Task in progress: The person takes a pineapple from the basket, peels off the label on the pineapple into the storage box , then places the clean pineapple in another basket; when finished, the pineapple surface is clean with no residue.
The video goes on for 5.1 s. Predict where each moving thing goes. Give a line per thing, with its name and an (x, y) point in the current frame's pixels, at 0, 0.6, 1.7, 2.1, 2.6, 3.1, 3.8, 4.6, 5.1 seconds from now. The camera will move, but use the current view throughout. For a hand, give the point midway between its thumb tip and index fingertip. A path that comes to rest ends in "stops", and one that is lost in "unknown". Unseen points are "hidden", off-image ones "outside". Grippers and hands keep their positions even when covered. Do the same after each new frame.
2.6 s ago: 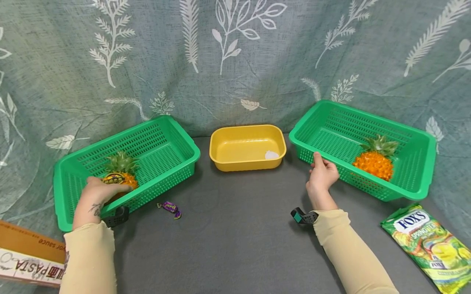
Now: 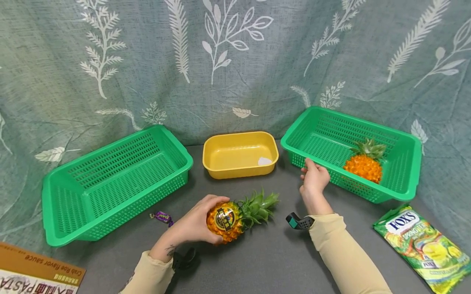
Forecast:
small orange pineapple: (235, 218) (234, 214) (230, 212) (231, 211) (233, 198) (240, 189) (239, 189) (238, 192) (238, 193)
black and gold label sticker: (225, 217) (224, 212) (223, 208) (223, 206) (226, 194) (232, 183) stops
left hand: (217, 216) (216, 211) (208, 211) (208, 210) (210, 195) (216, 186) stops
right hand: (298, 160) (256, 174) (243, 206) (249, 205) (252, 195) (257, 185) (254, 158) (222, 173) (223, 177)

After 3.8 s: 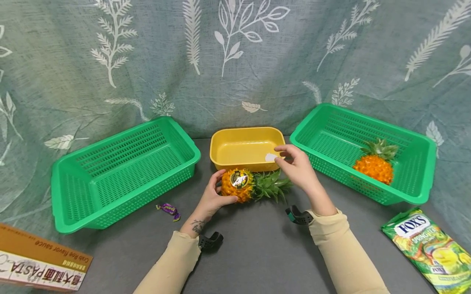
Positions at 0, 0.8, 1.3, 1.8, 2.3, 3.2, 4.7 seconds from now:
black and gold label sticker: (239, 179) (238, 180) (238, 180) (238, 179) (238, 178) (243, 143) hidden
right hand: (264, 154) (230, 168) (231, 172) (231, 171) (231, 171) (239, 148) (226, 171)

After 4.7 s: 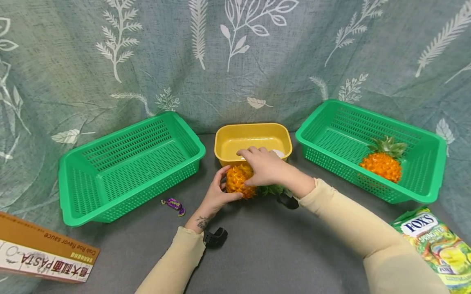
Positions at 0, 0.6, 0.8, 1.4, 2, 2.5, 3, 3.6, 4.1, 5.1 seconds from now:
small orange pineapple: (248, 182) (247, 181) (246, 181) (245, 182) (246, 181) (250, 198) (276, 209) (275, 206) stops
left hand: (227, 178) (225, 177) (218, 173) (187, 165) (175, 167) stops
right hand: (231, 168) (231, 182) (231, 182) (228, 183) (221, 179) (231, 204) (267, 220) (261, 201) (278, 195) (266, 203)

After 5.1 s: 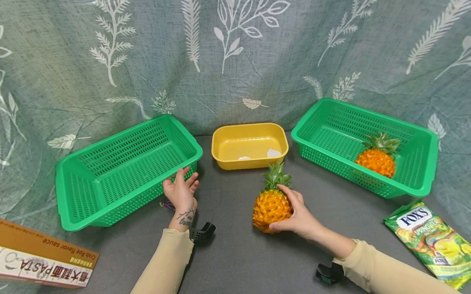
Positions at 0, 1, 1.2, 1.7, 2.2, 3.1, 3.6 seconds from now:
small orange pineapple: (273, 203) (276, 207) (276, 202) (302, 134) (333, 105) (327, 135) (323, 137)
right hand: (263, 202) (267, 206) (269, 201) (295, 135) (320, 100) (316, 116) (301, 113)

